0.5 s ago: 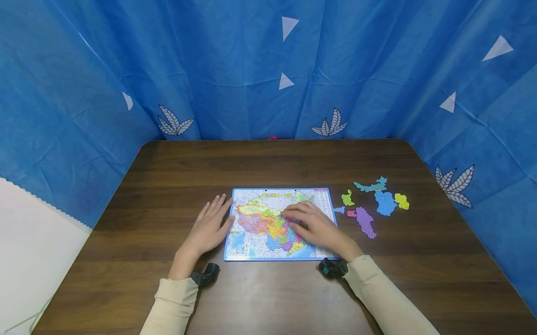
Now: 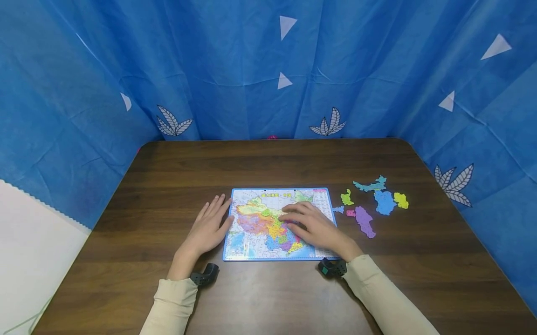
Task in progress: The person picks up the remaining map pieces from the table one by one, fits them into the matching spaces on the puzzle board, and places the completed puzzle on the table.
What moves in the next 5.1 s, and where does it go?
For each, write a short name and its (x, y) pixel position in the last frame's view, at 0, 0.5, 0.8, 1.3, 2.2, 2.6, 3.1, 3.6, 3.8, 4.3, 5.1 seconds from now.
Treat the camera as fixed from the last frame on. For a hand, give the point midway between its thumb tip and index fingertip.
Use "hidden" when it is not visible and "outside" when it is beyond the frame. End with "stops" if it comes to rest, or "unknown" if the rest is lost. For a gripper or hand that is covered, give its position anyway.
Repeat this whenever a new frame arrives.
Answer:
right hand: (282, 226) (282, 224) (283, 224) (296, 214) (324, 197) (329, 197) (329, 197) (329, 197) (328, 198) (325, 199) (323, 199)

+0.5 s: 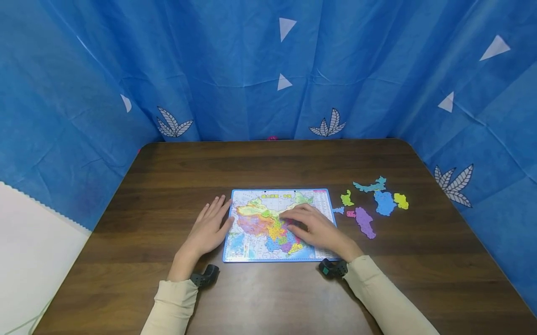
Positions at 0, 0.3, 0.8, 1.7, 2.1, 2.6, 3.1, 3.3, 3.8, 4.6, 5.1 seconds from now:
right hand: (282, 225) (284, 225) (296, 215) (325, 198) (329, 198) (329, 198) (329, 198) (328, 199) (325, 200) stops

